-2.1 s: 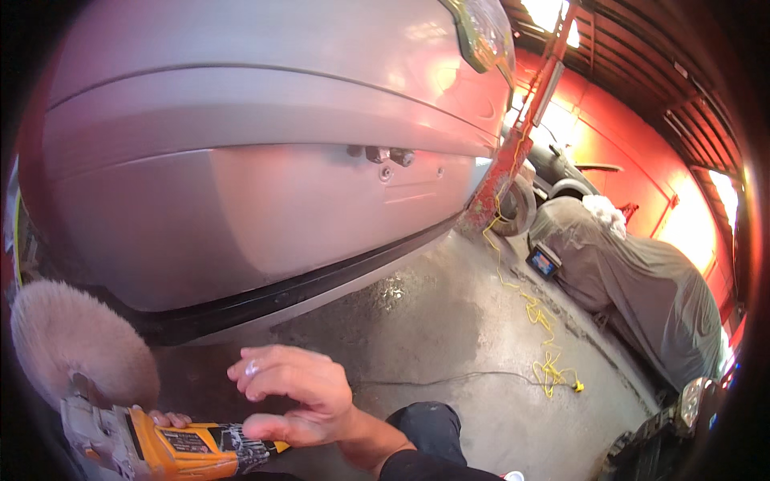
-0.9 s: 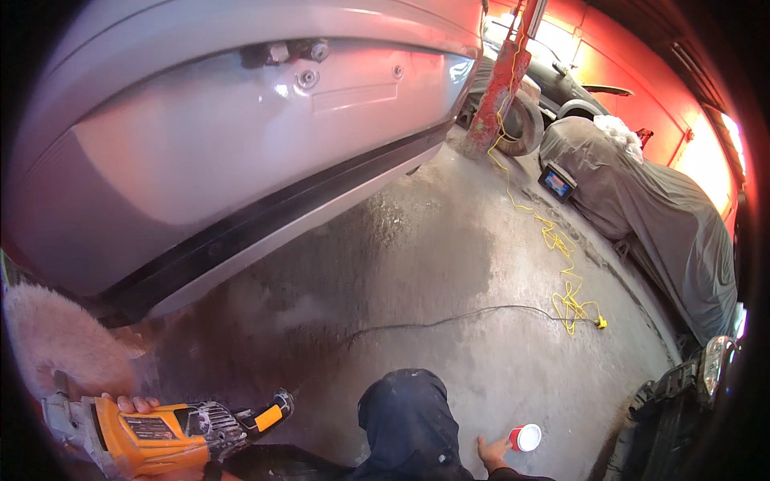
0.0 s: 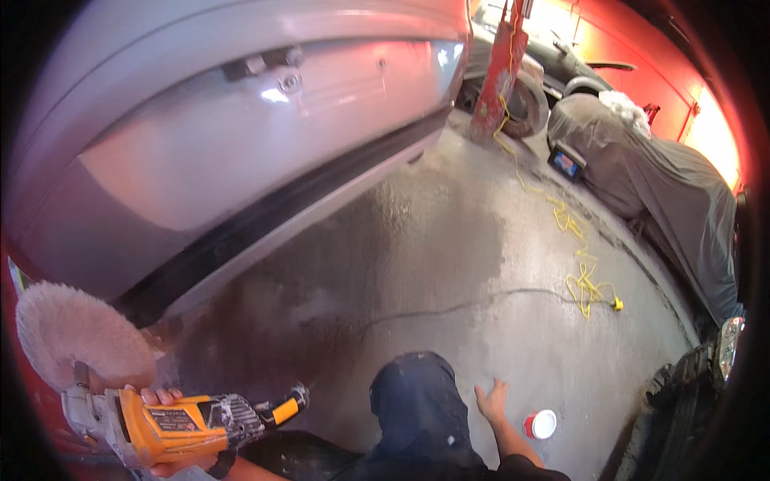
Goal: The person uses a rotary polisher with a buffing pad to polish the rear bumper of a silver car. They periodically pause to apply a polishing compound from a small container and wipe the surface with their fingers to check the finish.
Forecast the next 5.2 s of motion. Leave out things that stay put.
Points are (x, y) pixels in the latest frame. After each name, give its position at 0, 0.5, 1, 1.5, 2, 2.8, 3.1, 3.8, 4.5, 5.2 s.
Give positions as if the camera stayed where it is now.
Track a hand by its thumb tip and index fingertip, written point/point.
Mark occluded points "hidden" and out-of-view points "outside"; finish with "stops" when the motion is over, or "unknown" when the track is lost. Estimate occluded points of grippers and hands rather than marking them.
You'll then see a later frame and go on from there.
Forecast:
yellow rotary polisher with wool buffing pad: (130, 423) (126, 403) (115, 410) (126, 411) (167, 371) (232, 243) (242, 225) (271, 198) (420, 125) (266, 218)
left hand: (156, 478)/(129, 383) (129, 454)/(100, 358) (134, 467)/(114, 368) (146, 468)/(125, 370) (194, 418)/(173, 342) (300, 305)/(252, 252) (309, 284)/(262, 232) (321, 279)/(284, 212) (450, 189)/(428, 136) (320, 292)/(284, 218)
right hand: (476, 392)/(498, 381) (496, 438)/(518, 430) (526, 431)/(532, 431) (513, 408)/(515, 409) (246, 422)/(248, 360) (232, 374)/(188, 359) (223, 362)/(176, 356) (221, 346)/(171, 331) (337, 243)/(263, 250) (224, 360)/(178, 339)

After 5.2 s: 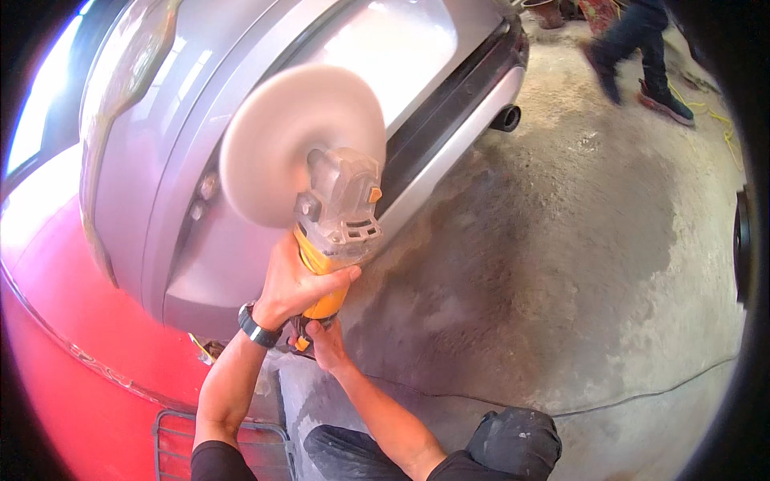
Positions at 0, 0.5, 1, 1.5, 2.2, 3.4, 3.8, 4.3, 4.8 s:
yellow rotary polisher with wool buffing pad: (331, 220) (290, 281) (289, 287) (370, 144) (354, 161) (227, 385) (232, 391) (227, 387) (229, 384)
left hand: (353, 266)/(332, 217) (301, 332)/(282, 291) (302, 334)/(282, 296) (397, 189)/(381, 149) (382, 203)/(372, 167) (221, 408)/(231, 369) (226, 412)/(237, 377) (220, 411)/(232, 373) (219, 410)/(232, 371)
right hand: (314, 321)/(298, 311) (286, 369)/(279, 356) (286, 371)/(279, 357) (341, 258)/(327, 266) (336, 274)/(328, 282) (489, 376)/(511, 354) outside outside (627, 473)/(632, 471)

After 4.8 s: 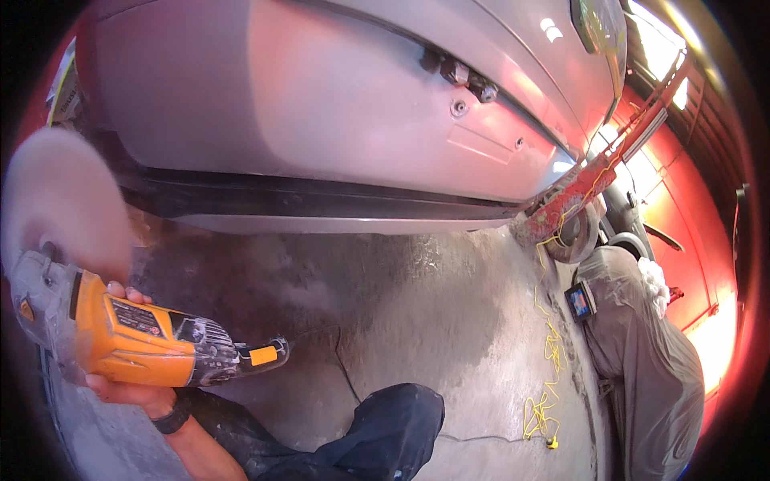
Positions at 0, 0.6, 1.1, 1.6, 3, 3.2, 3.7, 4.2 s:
yellow rotary polisher with wool buffing pad: (96, 322) (102, 317) (106, 318) (111, 314) (109, 313) (104, 314) (116, 309) (106, 314)
left hand: (83, 387)/(101, 288) (97, 376)/(110, 284) (100, 372)/(114, 285) (102, 372)/(120, 285) (102, 368)/(119, 281) (100, 371)/(116, 282) (79, 350)/(92, 251) (108, 384)/(122, 272)
right hand: (439, 471)/(441, 471) (429, 193)/(438, 167) (413, 143)/(441, 122) (399, 107)/(434, 90) (341, 197)/(374, 150) (413, 274)/(441, 247) outside outside

